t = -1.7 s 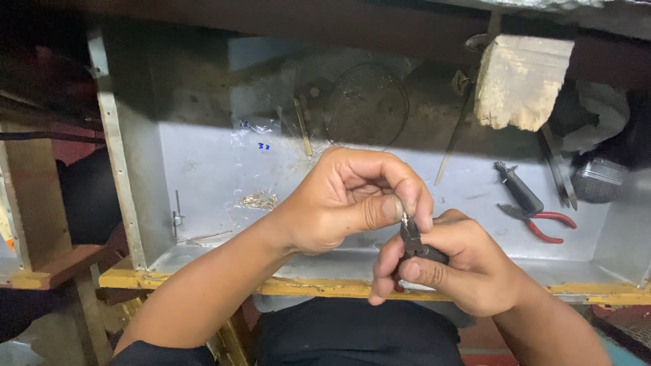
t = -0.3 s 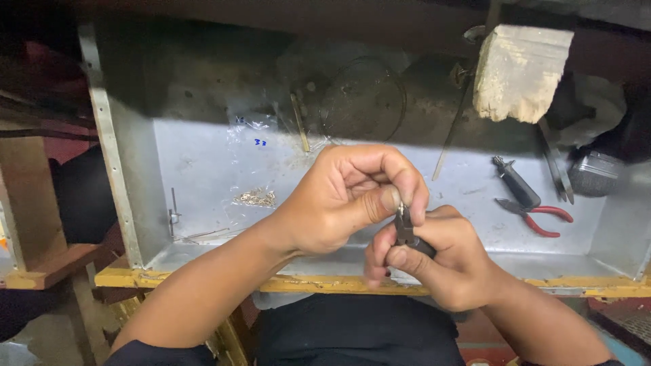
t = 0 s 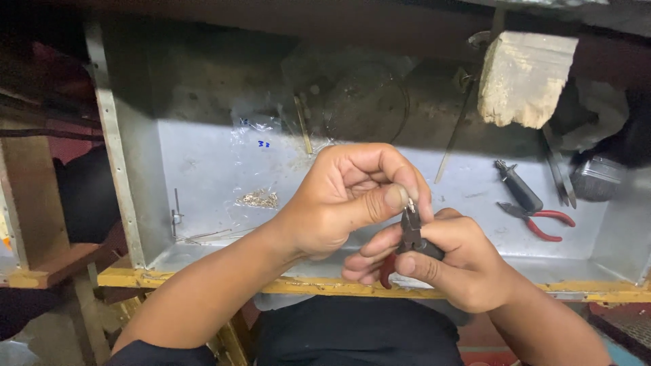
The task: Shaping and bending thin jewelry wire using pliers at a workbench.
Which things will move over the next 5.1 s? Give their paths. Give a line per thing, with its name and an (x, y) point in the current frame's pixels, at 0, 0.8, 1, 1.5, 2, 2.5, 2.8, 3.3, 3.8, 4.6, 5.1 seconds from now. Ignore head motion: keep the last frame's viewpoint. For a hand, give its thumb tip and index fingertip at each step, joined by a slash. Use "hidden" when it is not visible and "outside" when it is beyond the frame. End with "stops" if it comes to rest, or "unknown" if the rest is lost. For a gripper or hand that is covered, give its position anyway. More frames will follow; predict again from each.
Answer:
pliers with black and red handles: (412, 240) (415, 242) (417, 249) (416, 247) (414, 251) (431, 257) (480, 220) (490, 202) (449, 253) (412, 299) (424, 291)
small bent wire link: (410, 203) (416, 214) (416, 224) (411, 224) (410, 232) (415, 225) (432, 214) (430, 186) hidden hidden hidden
left hand: (407, 193)/(413, 207) (410, 197)/(416, 203) (415, 208)/(420, 219) (413, 208)/(417, 218) (416, 212)/(419, 224) (409, 207)/(417, 214) (427, 201)/(427, 212) (419, 179)/(423, 181) (413, 166)/(406, 174) (245, 104)/(228, 119) (238, 115)/(227, 136)
right hand: (399, 261)/(366, 255) (399, 265)/(367, 260) (398, 271)/(370, 265) (400, 265)/(385, 270) (400, 267)/(391, 274) (416, 268)/(382, 250) (431, 229)/(433, 208) (443, 208)/(436, 219) (421, 320)/(424, 279) (399, 306)/(402, 290) (407, 300)/(408, 280)

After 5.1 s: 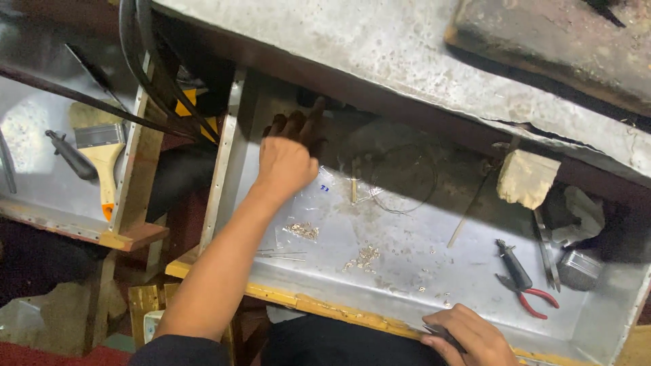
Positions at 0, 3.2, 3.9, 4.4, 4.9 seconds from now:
pliers with black and red handles: (439, 332) hidden (411, 265) (394, 263) (386, 260)
left hand: (305, 159)/(293, 172) (288, 270)/(286, 273) (317, 277)/(316, 277) (324, 285)/(318, 278) (320, 280)/(319, 276)
right hand: (423, 338)/(425, 321) outside (422, 278)/(419, 269) (421, 269)/(421, 278) (406, 264)/(410, 268)

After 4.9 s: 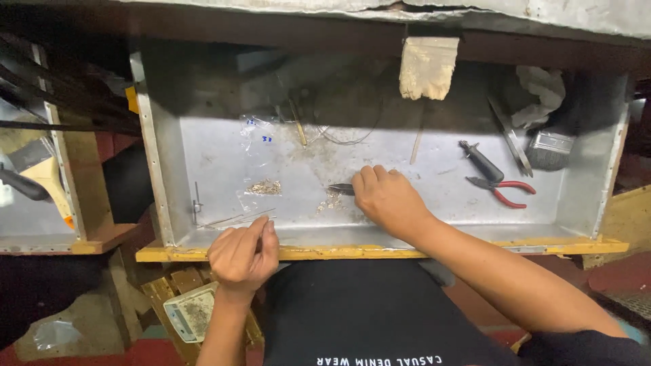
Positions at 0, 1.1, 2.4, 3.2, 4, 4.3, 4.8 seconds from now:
pliers with black and red handles: (346, 189) (409, 173) (412, 206) (403, 204) (422, 185) (417, 189) (410, 198)
tiny wire ring: hidden hidden (385, 179) (381, 182) (406, 157) (401, 163) (390, 174)
left hand: (267, 222)/(268, 220) (372, 189)/(377, 192) (380, 166)/(390, 167) (376, 168)/(386, 168) (332, 171)/(338, 169) (324, 188)/(335, 193) (336, 178)/(340, 193)
right hand: (366, 188)/(370, 191) (381, 203)/(382, 207) (399, 215)/(391, 215) (399, 208)/(397, 196) (408, 188)/(400, 183) (403, 191)/(396, 186) (396, 201)/(388, 193)

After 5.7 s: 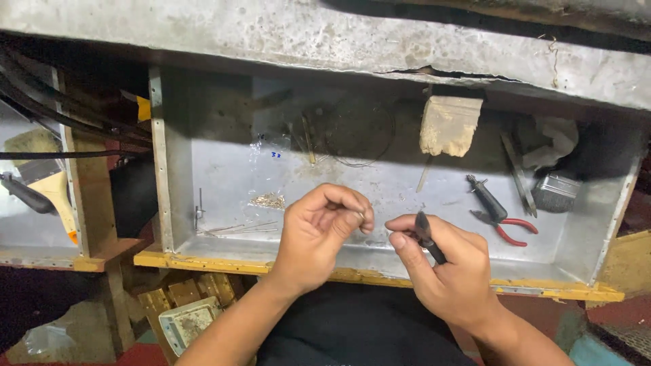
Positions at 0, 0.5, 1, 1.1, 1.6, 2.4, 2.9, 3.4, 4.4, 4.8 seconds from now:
pliers with black and red handles: (427, 240) (443, 256) (410, 275) (415, 273) (414, 274) (410, 275) (407, 273) (409, 272) (439, 255) (403, 260)
small bent wire link: (362, 216) (393, 239) (385, 253) (389, 257) (392, 259) (388, 264) (383, 262) (385, 261) (386, 238) (380, 243)
left hand: (361, 213)/(362, 213) (391, 237)/(392, 233) (379, 244)/(388, 250) (381, 245)/(391, 252) (384, 248)/(393, 255) (383, 249)/(391, 262) (377, 244)/(381, 260) (378, 244)/(382, 258) (377, 241)/(374, 241) (373, 246)/(368, 243)
right hand: (396, 237)/(394, 227) (401, 242)/(405, 241) (392, 270)/(390, 269) (396, 269)/(396, 271) (401, 266)/(401, 276) (399, 271)/(396, 278) (394, 265)/(395, 274) (399, 261)/(398, 272) (425, 262)/(406, 246) (406, 273)/(392, 260)

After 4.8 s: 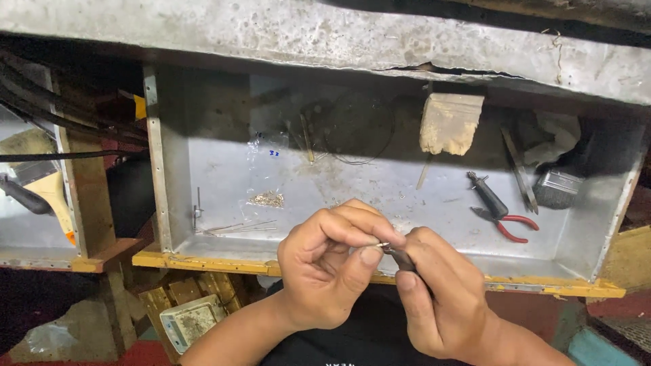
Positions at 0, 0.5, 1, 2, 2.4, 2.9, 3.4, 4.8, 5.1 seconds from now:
pliers with black and red handles: (405, 261) (409, 259) (407, 258) (412, 269) (412, 270) (468, 270) (458, 257) (452, 259) (462, 258)
small bent wire link: (381, 245) (386, 245) (384, 242) (385, 244) (385, 245) (384, 249) (393, 262) (394, 247) (389, 251)
left hand: (374, 249)/(369, 246) (380, 257)/(374, 251) (385, 256)/(375, 248) (377, 254)/(380, 249) (375, 250)/(378, 244) (376, 247)/(377, 242) (386, 261)/(390, 255) (383, 255)/(387, 247) (380, 254)/(380, 250)
right hand: (408, 275)/(393, 262) (407, 271)/(391, 231) (407, 271)/(394, 236) (411, 281)/(390, 266) (401, 272)/(391, 257) (430, 259)/(419, 242) (412, 252)/(403, 242) (398, 240)/(400, 238) (404, 254)/(413, 240)

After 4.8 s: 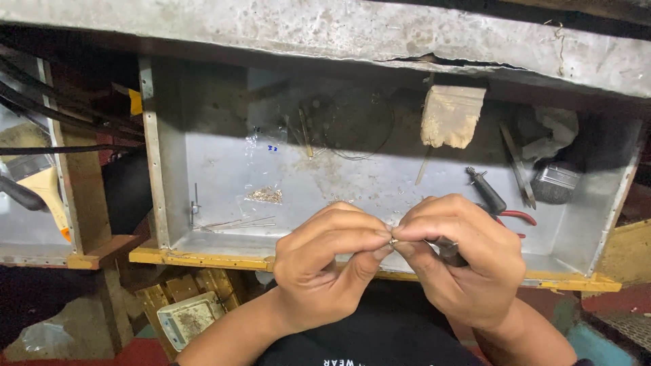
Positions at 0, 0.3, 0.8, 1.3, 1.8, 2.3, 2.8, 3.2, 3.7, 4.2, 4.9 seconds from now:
pliers with black and red handles: (451, 253) (461, 252) (417, 261) (409, 262) (409, 270) (404, 277) (401, 277) (400, 279) (398, 280) (392, 279) (388, 276)
small bent wire link: (393, 241) (387, 245) (373, 251) (380, 252) (376, 256) (368, 262) (369, 261) (369, 260) (364, 258) (358, 261) (358, 258)
left hand: (382, 249)/(386, 241) (378, 248)/(379, 244) (369, 257)/(363, 254) (363, 269)/(371, 254) (370, 263)/(367, 255) (366, 273)/(362, 263) (366, 267)/(362, 263) (363, 262)/(360, 264) (355, 261)/(352, 264) (357, 268)/(352, 262) (358, 265)/(351, 259)
right hand: (397, 235)/(398, 232) (402, 248)/(412, 234) (404, 260)/(394, 241) (405, 255)/(397, 239) (402, 275)/(393, 255) (403, 287)/(387, 263) (399, 280)/(384, 260) (397, 290)/(388, 262) (391, 290)/(380, 262) (389, 288)/(376, 265) (385, 280)/(373, 257)

